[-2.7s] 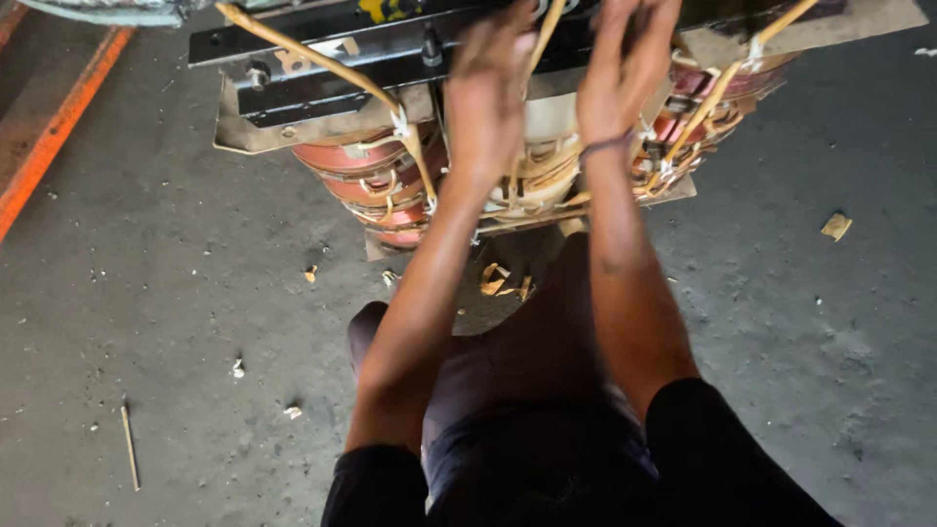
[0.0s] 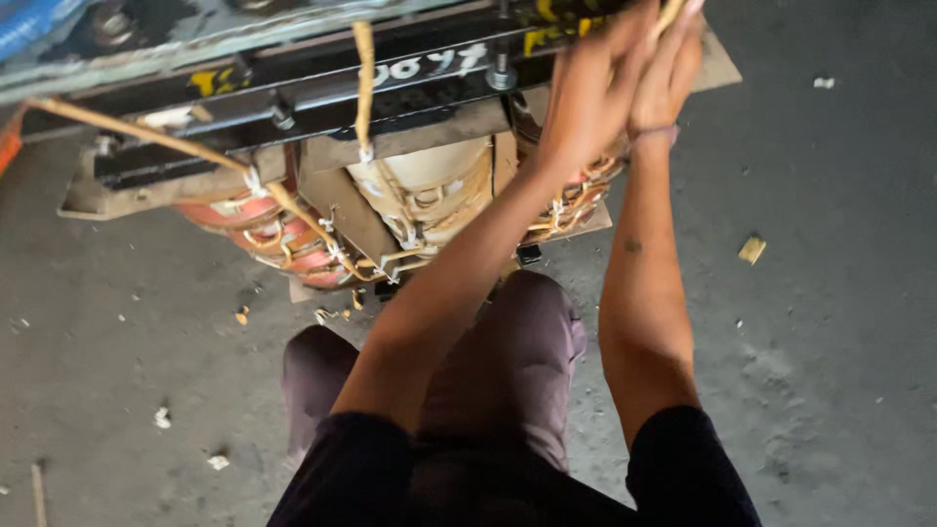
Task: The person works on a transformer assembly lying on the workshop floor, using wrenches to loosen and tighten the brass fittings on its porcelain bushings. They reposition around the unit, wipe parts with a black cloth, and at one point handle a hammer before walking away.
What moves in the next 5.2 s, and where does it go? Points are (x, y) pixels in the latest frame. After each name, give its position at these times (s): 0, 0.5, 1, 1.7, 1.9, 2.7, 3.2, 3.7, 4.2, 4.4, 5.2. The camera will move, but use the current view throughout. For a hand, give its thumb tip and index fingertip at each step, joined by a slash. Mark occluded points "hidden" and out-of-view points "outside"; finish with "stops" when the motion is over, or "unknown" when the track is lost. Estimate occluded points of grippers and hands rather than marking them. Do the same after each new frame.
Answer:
left hand: (630, 75)/(633, 47) (360, 146)/(347, 124) (383, 275)/(376, 265) (324, 245)/(320, 242) (345, 356)/(334, 352) (362, 422)/(357, 406) outside/(347, 522) (408, 476)/(469, 453) (307, 236)/(315, 237) (302, 182)/(298, 187) (246, 66)/(224, 21)
right hand: outside/(651, 8) (675, 34)/(698, 49) (464, 127)/(488, 119) unknown

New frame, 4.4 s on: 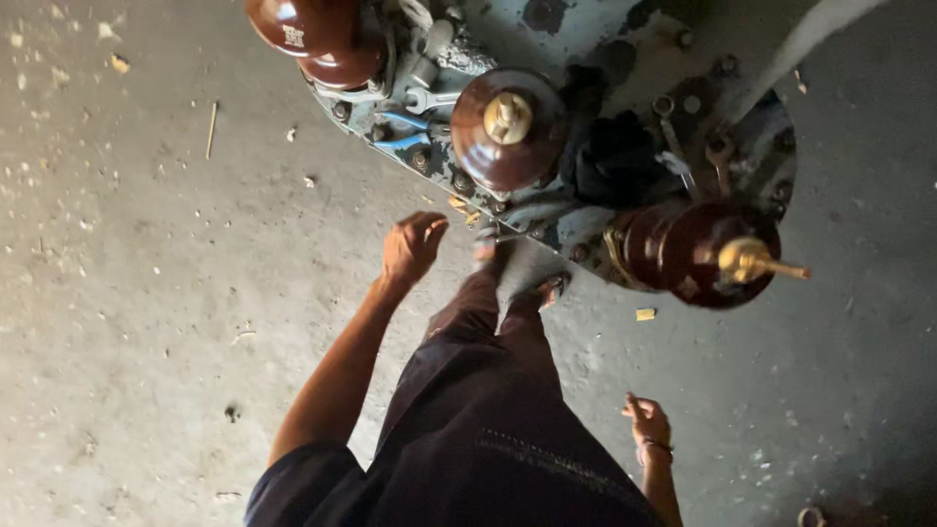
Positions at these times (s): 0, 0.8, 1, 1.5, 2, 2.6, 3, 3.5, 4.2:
large silver open-ended wrench: (433, 100) (433, 100) (433, 100) (465, 106) (601, 152) (784, 213) (690, 201) (733, 191) (708, 186)
black cloth: (615, 158) (615, 158) (615, 158) (615, 158) (615, 158) (627, 157) (664, 125) (630, 163) (467, 406)
left hand: (444, 220)/(442, 214) (456, 164)/(461, 138) (450, 185)/(449, 160) (463, 189)/(463, 169) (479, 246)/(473, 222) (614, 170)/(618, 153) (637, 140)/(621, 111) (584, 255)/(533, 245) (339, 387)/(388, 406)
right hand: (624, 383)/(628, 390) (685, 153)/(701, 135) (564, 123)/(570, 93) (559, 142)/(541, 105) unknown

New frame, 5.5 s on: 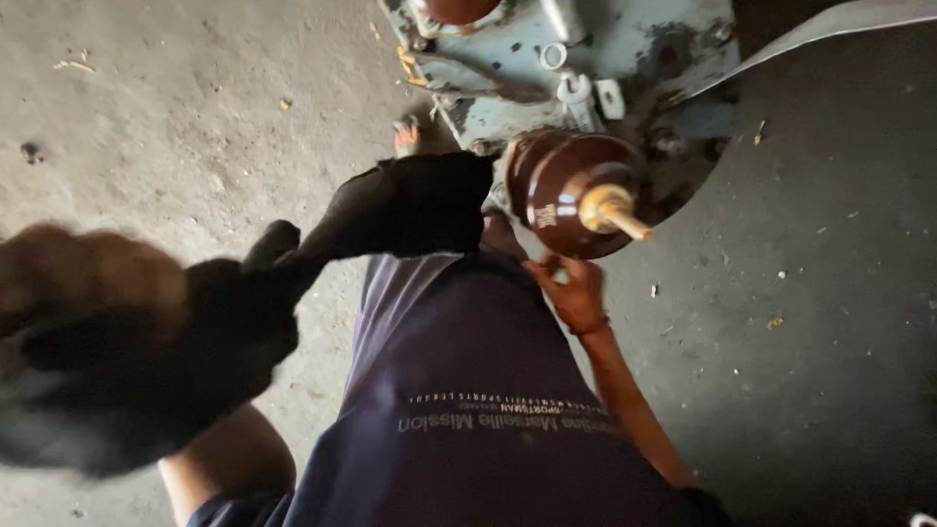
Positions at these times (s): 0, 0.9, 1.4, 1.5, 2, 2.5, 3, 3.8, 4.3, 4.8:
black cloth: (198, 337) outside outside outside (257, 220) (370, 351) (536, 359) (557, 341) (578, 301) (604, 273)
blue-handled pliers: hidden outside (312, 9) (297, 27) (227, 108) (348, 257) (610, 267) (615, 149) (639, 94) outside
dark metal pliers: hidden hidden (654, 378) (738, 410) (682, 149) hidden hidden (611, 157) (639, 57) outside
left hand: (12, 294)/(99, 298) outside outside outside (249, 158)/(229, 146) (369, 293)/(358, 281) (585, 319)/(578, 289) (535, 289)/(517, 277) (579, 263)/(508, 224) (601, 225)/(548, 194)
right hand: (532, 261)/(549, 251) (520, 142)/(523, 94) (706, 481)/(721, 438) (785, 489)/(802, 474) (631, 161)/(628, 154) (660, 133)/(653, 129) (620, 254)/(589, 252) (576, 121)/(607, 105) (610, 36)/(636, 30) outside

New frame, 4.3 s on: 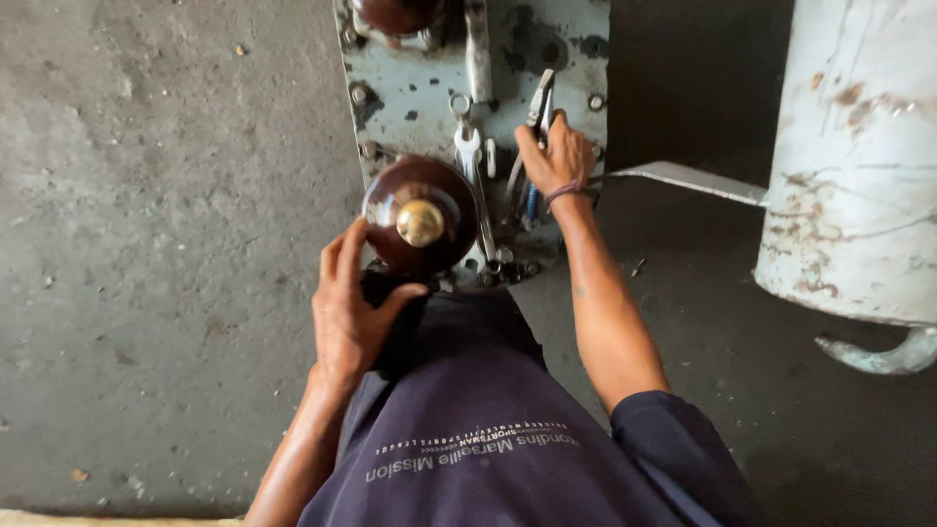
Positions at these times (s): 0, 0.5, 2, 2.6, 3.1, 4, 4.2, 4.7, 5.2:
black cloth: (395, 319) (425, 302) (353, 240) (273, 342) (364, 183) (376, 171) (348, 144) (336, 188) (273, 177)
blue-handled pliers: (533, 183) (561, 101) hidden hidden hidden hidden hidden hidden hidden
dark metal pliers: (529, 146) (548, 83) hidden hidden hidden hidden hidden hidden hidden
thin hacksaw blade: hidden hidden hidden hidden hidden (429, 149) (412, 127) (478, 198) (503, 437)
left hand: (414, 288)/(359, 224) (443, 261)/(405, 214) (466, 260)/(418, 219) (347, 286)/(344, 275) (425, 170)/(431, 159) (393, 131)/(392, 128) (354, 101)/(353, 101) (375, 150)/(380, 152) (303, 131)/(305, 126)
right hand: (522, 125)/(546, 132) (567, 28)/(556, 55) unknown

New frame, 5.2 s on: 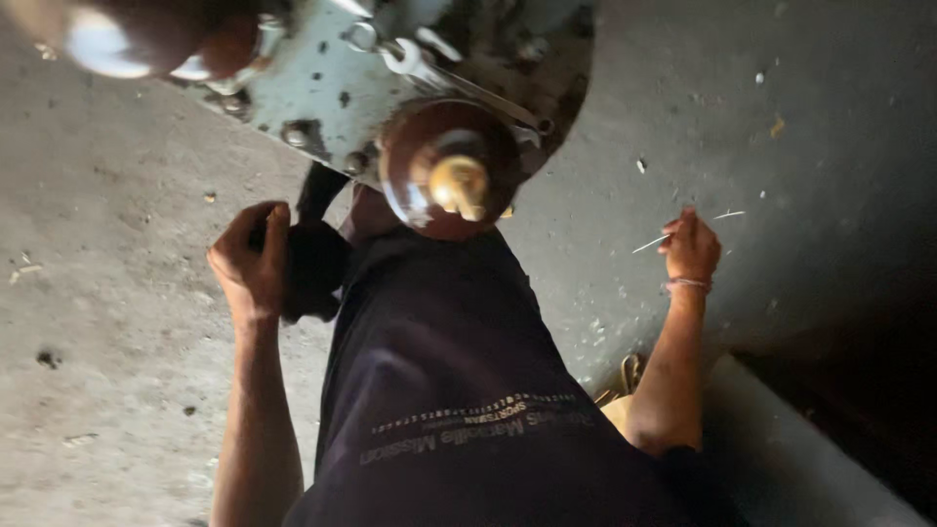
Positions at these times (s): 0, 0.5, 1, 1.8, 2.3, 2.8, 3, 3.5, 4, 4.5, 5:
black cloth: (310, 263) (338, 289) (270, 192) (150, 51) (125, 34) (84, 63) (88, 136) (141, 204) (178, 153) (381, 43) (612, 32)
ball-peen hammer: outside outside outside outside outside outside outside (455, 158) (636, 351) (603, 317) (647, 313)
left hand: (281, 209)/(278, 204) (358, 265)/(340, 240) (266, 146)/(202, 84) (153, 11)/outside outside (96, 10)/(100, 4) (87, 82)/(98, 87) (131, 258)/(168, 178) (210, 217)/(131, 93) (331, 81)/(302, 13) (615, 148)/(632, 118)
right hand: (696, 211)/(678, 226) (630, 209)/(646, 212) (703, 155)/(629, 143) (656, 233)/(625, 258) (577, 235)/(578, 247) (360, 58)/outside (379, 57)/outside (466, 78)/(504, 80) (682, 301)/(681, 314) (574, 309)/(574, 327) (617, 292)/(615, 313)

